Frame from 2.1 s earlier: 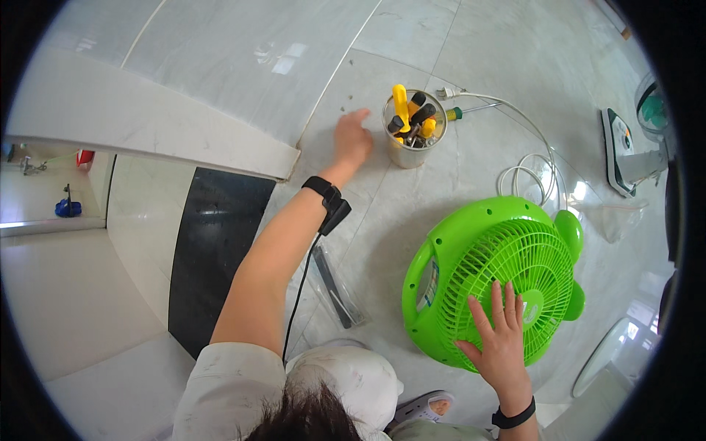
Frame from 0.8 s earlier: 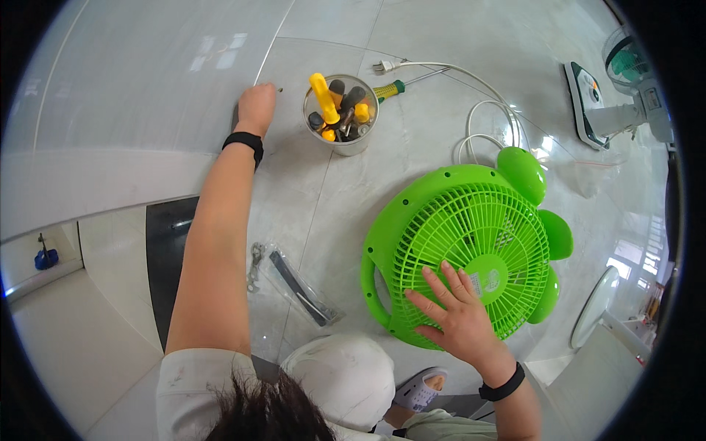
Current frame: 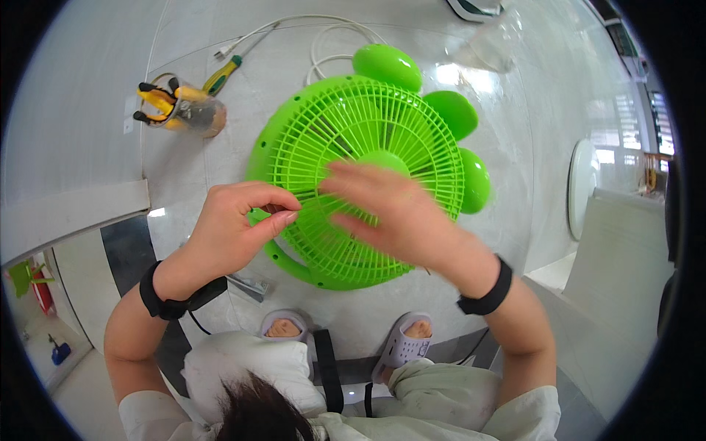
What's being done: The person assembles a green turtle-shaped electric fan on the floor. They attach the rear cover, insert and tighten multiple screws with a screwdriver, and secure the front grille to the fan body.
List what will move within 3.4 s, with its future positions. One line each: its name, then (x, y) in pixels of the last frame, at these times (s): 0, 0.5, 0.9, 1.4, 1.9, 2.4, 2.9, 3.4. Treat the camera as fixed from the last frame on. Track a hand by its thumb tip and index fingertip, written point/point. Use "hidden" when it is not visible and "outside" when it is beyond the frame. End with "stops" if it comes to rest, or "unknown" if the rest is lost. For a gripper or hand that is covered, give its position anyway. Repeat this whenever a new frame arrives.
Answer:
green turtle-shaped fan: (362, 179) (338, 173) (327, 180) (342, 206) stops
small metal screw: (298, 212) (315, 213) (338, 204) (385, 299) hidden hidden hidden (465, 304)
left hand: (288, 216)/(294, 204) (306, 218)/(309, 210) (332, 210)/(335, 198) (381, 304)/(385, 293) (387, 302)/(382, 292) (409, 306)/(394, 301) (415, 326)/(408, 318) (384, 316)/(382, 304)
right hand: (344, 225)/(331, 189) (465, 203)/(463, 195) (400, 288)/(404, 269) (417, 285)/(420, 281) (419, 289)/(420, 278) (400, 311)/(403, 291) (410, 312)/(411, 301) (460, 308)/(464, 300)

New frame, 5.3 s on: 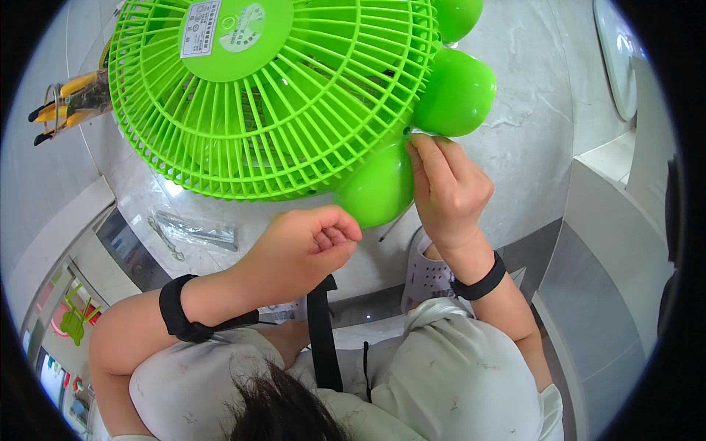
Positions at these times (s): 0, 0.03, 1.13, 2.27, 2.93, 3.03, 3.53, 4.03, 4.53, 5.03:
green turtle-shaped fan: (281, 83) (281, 83) (281, 83) (278, 52) (287, 52) (286, 48) (299, 39) (286, 39) stops
clear cup of tools: (75, 105) (75, 105) (75, 105) (75, 105) (75, 105) (75, 105) (75, 105) (98, 80) (74, 152) (68, 156)
left hand: (351, 250)/(354, 242) (351, 251)/(354, 243) (338, 257)/(341, 248) (257, 211)/(283, 144) (197, 174)/(218, 155) (185, 169)/(207, 153) (148, 137)/(133, 104) (139, 68)/(113, 83) (112, 125)/(98, 145) (160, 35)/(137, 28)
right hand: (418, 154)/(417, 137) (417, 153)/(415, 136) (421, 140)/(424, 129) (441, 19)/outside (439, 117)/(478, 76) (430, 145)/(470, 104) (479, 65)/(472, 30) (466, 70)/(450, 48) (489, 89)/(482, 55) (500, 91)/(500, 52)

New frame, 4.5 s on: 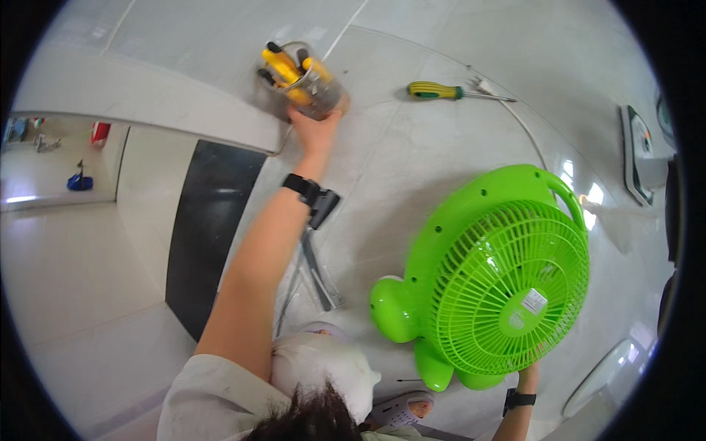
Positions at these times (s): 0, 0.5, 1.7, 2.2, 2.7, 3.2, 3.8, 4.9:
green turtle-shaped fan: (496, 276) (496, 276) (496, 276) (496, 276) (496, 276) (472, 290) (445, 296) (468, 291)
small metal screw: (345, 72) (345, 72) hidden (394, 273) hidden hidden hidden hidden
left hand: (343, 112)/(313, 100) (453, 138)/(453, 109) (429, 74)/(425, 68) (435, 321)/(445, 313) (445, 397)/(456, 400) (382, 379)/(400, 378) (394, 373)/(407, 376) (306, 275)/(317, 271)
right hand: (514, 352)/(531, 333) (517, 357)/(539, 339) (500, 332)/(528, 313) (528, 332)/(534, 325) (465, 365)/(461, 356) (440, 359)/(446, 332) (447, 348)/(433, 331) (449, 353)/(442, 338)

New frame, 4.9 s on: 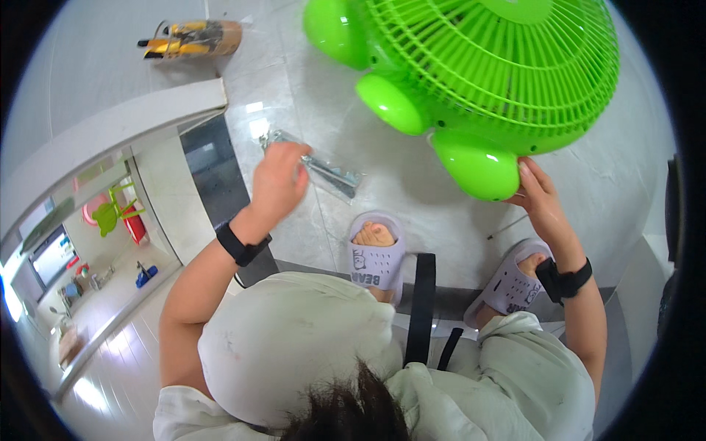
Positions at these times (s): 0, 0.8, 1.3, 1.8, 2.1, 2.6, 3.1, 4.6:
green turtle-shaped fan: (480, 72) (485, 28) (485, 28) (485, 28) (485, 28) (480, 32) (489, 72) (504, 73)
green and yellow screwdriver: outside outside outside outside hidden (621, 205) (311, 126) (361, 125)
left hand: (305, 169)/(310, 158) (277, 26)/(263, 10) outside outside outside (425, 252)/(466, 193) (245, 213)/(224, 167) (331, 190)/(342, 137)
right hand: (522, 163)/(506, 155) (557, 183)/(561, 157) (535, 197)/(568, 146) (533, 198)/(565, 143) (552, 175)/(570, 142) (591, 72)/(594, 70) (541, 141)/(523, 130) (492, 132)/(454, 110)

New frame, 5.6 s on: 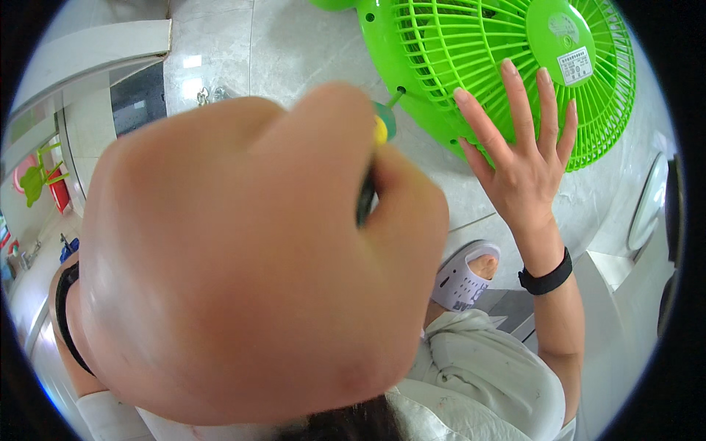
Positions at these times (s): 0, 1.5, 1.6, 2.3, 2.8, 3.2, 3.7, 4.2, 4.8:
green and yellow screwdriver: (382, 121) (386, 135) (381, 131) (376, 139) (372, 144) (374, 90) (380, 119) (342, 87) (362, 110)
left hand: (307, 205)/(375, 151) (289, 189)/(346, 164) (292, 194)/(347, 171) (365, 172)/(422, 140) (311, 206)/(361, 175) (365, 166)/(435, 110) (339, 130)/(363, 96) (340, 137)/(369, 105) (329, 154)/(361, 97)

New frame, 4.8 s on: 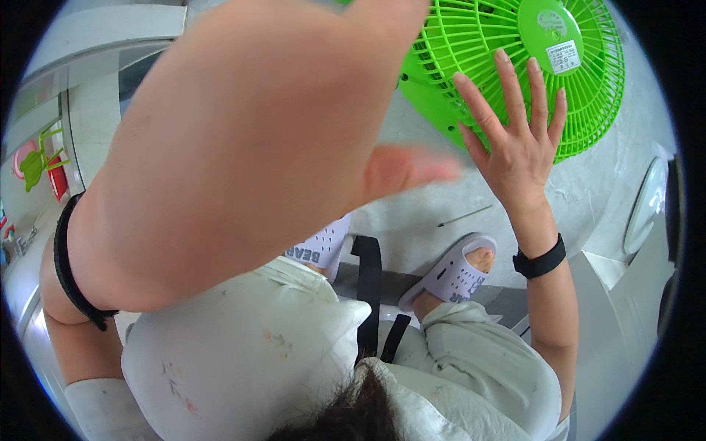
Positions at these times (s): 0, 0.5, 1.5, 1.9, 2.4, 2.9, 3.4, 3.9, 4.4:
green and yellow screwdriver: (372, 72) (382, 90) (369, 83) (371, 81) (375, 71) outside outside (342, 6) (367, 1)
left hand: (341, 110)/(372, 59) (327, 138)/(376, 84) (302, 132)/(330, 94) (334, 110)/(362, 77) (305, 118)/(334, 97) outside (347, 22)/outside (320, 20)/outside (318, 27)/outside

